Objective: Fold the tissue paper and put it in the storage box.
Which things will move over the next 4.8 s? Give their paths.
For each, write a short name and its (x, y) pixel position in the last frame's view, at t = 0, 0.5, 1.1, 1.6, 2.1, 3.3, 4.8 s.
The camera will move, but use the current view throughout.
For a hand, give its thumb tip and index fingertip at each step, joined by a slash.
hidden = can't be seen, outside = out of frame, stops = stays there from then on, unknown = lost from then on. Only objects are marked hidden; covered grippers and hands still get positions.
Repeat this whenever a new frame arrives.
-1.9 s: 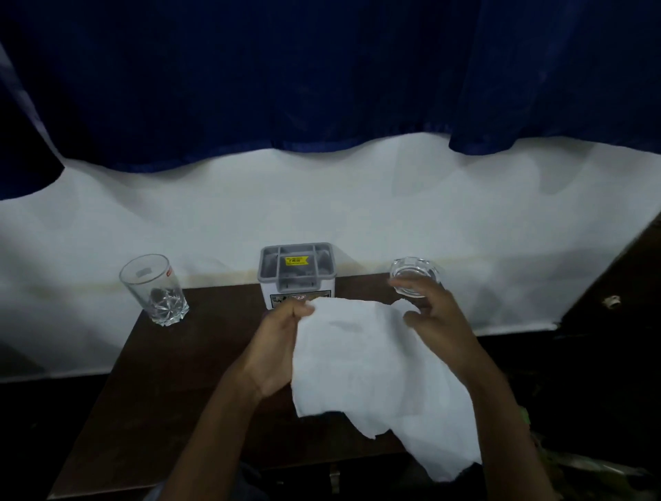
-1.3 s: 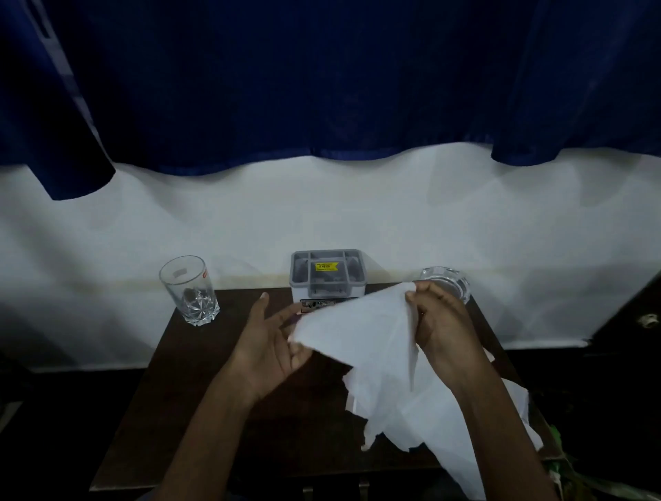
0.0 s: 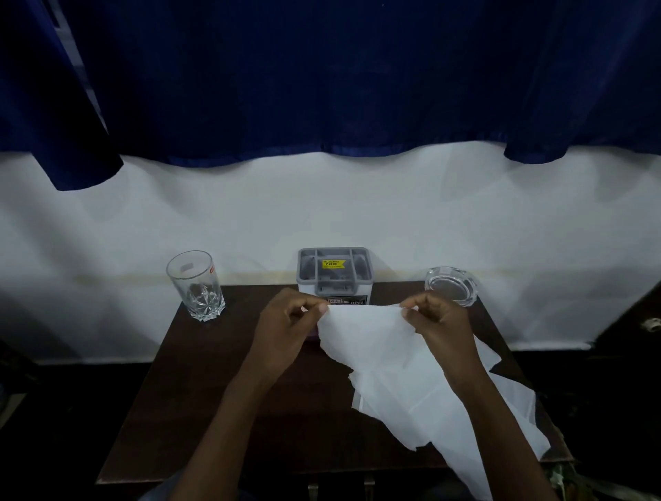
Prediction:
white tissue paper: (367, 336) (346, 359) (360, 323) (359, 328) (363, 327) (359, 323) (381, 252)
left hand: (323, 304)/(331, 306) (336, 305)/(335, 326) (336, 309)/(339, 299) (317, 314)/(327, 306) (321, 306)/(334, 300) (325, 309)/(330, 297) (289, 311)/(296, 305)
right hand: (402, 311)/(400, 309) (370, 347)/(366, 338) (389, 307)/(390, 307) (405, 308)/(397, 301) (406, 312)/(406, 313) (395, 313)/(392, 295) (405, 232)/(406, 220)

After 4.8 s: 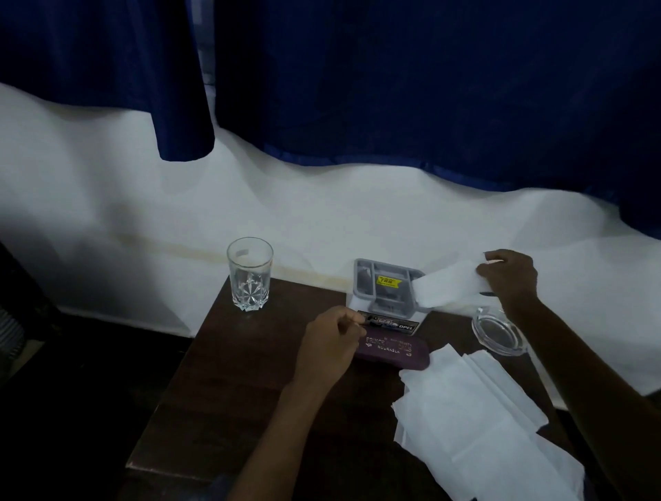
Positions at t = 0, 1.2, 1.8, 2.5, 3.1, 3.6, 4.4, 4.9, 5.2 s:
white tissue paper: (485, 429) (485, 429) (526, 431) (440, 379) (439, 360) (433, 359) (441, 335) (422, 331) (420, 333)
left hand: (354, 326)/(367, 323) (389, 362)/(391, 354) (454, 414)/(442, 371) (423, 338)/(434, 336) (394, 324)/(383, 296) (393, 323)/(406, 327) (354, 285)/(388, 310) (383, 327)/(374, 302) (377, 324)/(385, 316)
right hand: (480, 268)/(481, 255) (414, 396)/(426, 398) (480, 347)/(486, 351) (494, 332)/(482, 329) (470, 339)/(473, 328) (468, 342)/(473, 340) (469, 319)/(471, 317) (452, 337)/(453, 317) (456, 334)/(456, 326)

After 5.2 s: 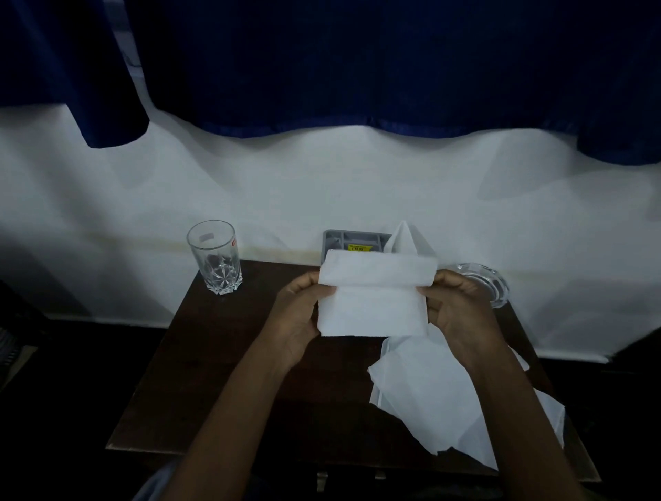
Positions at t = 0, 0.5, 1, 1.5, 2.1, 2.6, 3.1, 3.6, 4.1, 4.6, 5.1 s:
white tissue paper: (375, 292) (378, 300) (375, 302) (367, 298) (319, 238) (311, 230) (321, 235) stops
white tissue paper: (429, 387) (429, 387) (429, 387) (429, 387) (429, 387) (429, 387) (429, 387) (429, 387) (429, 387) (437, 378) (429, 308)
left hand: (336, 289)/(340, 280) (336, 279)/(353, 280) (338, 280)/(345, 280) (329, 275)/(335, 273) (303, 242)/(293, 233) (309, 233)/(287, 201) (307, 239)/(303, 223) (325, 274)/(333, 254) (368, 359)/(369, 359) (387, 330)/(394, 322) (398, 365)/(408, 323)
right hand: (416, 290)/(413, 281) (421, 284)/(414, 280) (414, 290)/(419, 262) (400, 300)/(404, 270) (416, 286)/(418, 269) (413, 289)/(413, 274) (411, 291)/(410, 276) (425, 298)/(416, 292) (401, 348)/(399, 351) (397, 338)/(380, 319) (448, 263)/(448, 263)

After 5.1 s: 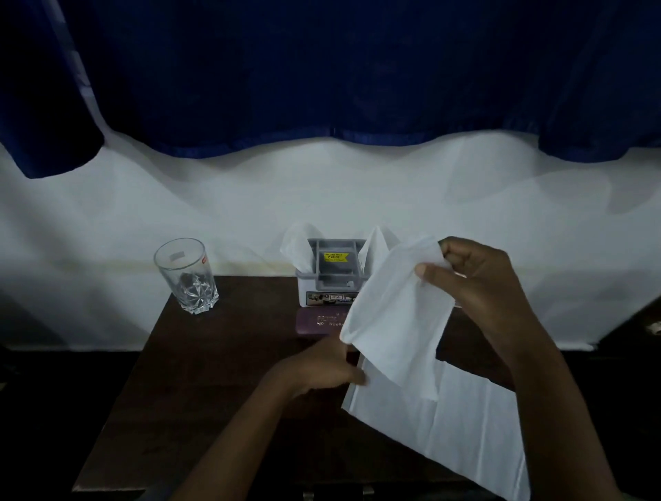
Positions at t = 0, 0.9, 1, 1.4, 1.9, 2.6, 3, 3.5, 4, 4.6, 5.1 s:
white tissue paper: (401, 315) (381, 327) (381, 328) (391, 331) (387, 322) (394, 315) (373, 316) (363, 312) (373, 292) (361, 226) (341, 224)
left hand: (376, 375)/(386, 330) (363, 298)/(379, 295) (366, 300)/(381, 298) (358, 298)/(361, 296) (348, 288)/(344, 289) (320, 293)/(333, 293) (339, 280)/(376, 293) (353, 298)/(367, 291) (335, 289)/(332, 272) (303, 290)/(304, 281) (307, 294)/(309, 283)
right hand: (416, 268)/(416, 268) (420, 284)/(410, 266) (407, 300)/(398, 285) (408, 300)/(412, 301) (410, 310)/(411, 308) (398, 288)/(397, 294) (379, 299)/(373, 290) (380, 298)/(383, 302) (396, 293)/(399, 288) (390, 213)/(380, 200) (356, 198)/(344, 198)

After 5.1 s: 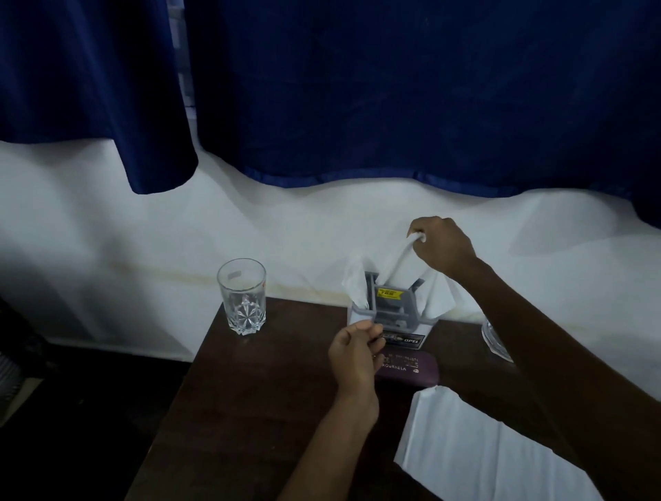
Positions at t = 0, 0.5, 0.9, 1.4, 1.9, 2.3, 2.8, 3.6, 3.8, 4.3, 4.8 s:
white tissue paper: (401, 261) (391, 271) (402, 267) (395, 266) (394, 273) stops
white tissue paper: (485, 455) (485, 455) (485, 455) (485, 455) (485, 455) (485, 455) (485, 455) (467, 406) (459, 387) (491, 406) (490, 393)
left hand: (369, 333)/(374, 323) (375, 337)/(383, 326) (384, 337)/(394, 329) (381, 338)/(391, 328) (384, 337)/(393, 329) (402, 388)/(408, 377) (410, 437)/(399, 420) (437, 356)/(465, 357) (427, 339)/(463, 348) (458, 364)/(461, 343) (454, 364)/(462, 351)
right hand: (422, 239)/(408, 237) (405, 259)/(395, 243) (447, 270)/(440, 255) (421, 243)/(409, 241) (422, 264)/(416, 248) (454, 393)/(449, 393) (491, 397)/(485, 405) (533, 418)/(509, 383) (531, 397)/(518, 389) (547, 386)/(544, 375) (544, 390)/(539, 378)

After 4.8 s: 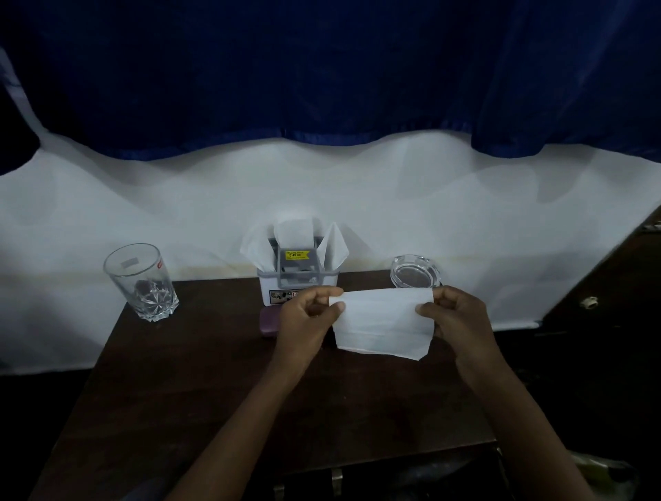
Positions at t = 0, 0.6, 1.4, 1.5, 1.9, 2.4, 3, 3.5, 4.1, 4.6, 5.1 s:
white tissue paper: (383, 323) (378, 326) (387, 328) (385, 327) (362, 344) (364, 331) (371, 341) (387, 321) (381, 313) (380, 315) (378, 302)
left hand: (342, 303)/(344, 290) (338, 298)/(340, 290) (348, 309)/(353, 291) (382, 333)/(379, 301) (353, 313)/(366, 324) (331, 296)/(352, 303) (344, 304)/(367, 318) (339, 291)/(362, 299) (342, 299)/(337, 271) (336, 293)/(335, 271) (335, 300)/(332, 269)
right hand: (417, 309)/(413, 300) (411, 303)/(409, 288) (405, 310)/(400, 299) (394, 315)/(388, 302) (417, 291)/(405, 293) (414, 318)/(411, 310) (415, 307)/(398, 300) (408, 300)/(402, 293) (411, 299)/(408, 293) (412, 305)/(406, 293) (413, 299)/(403, 283)

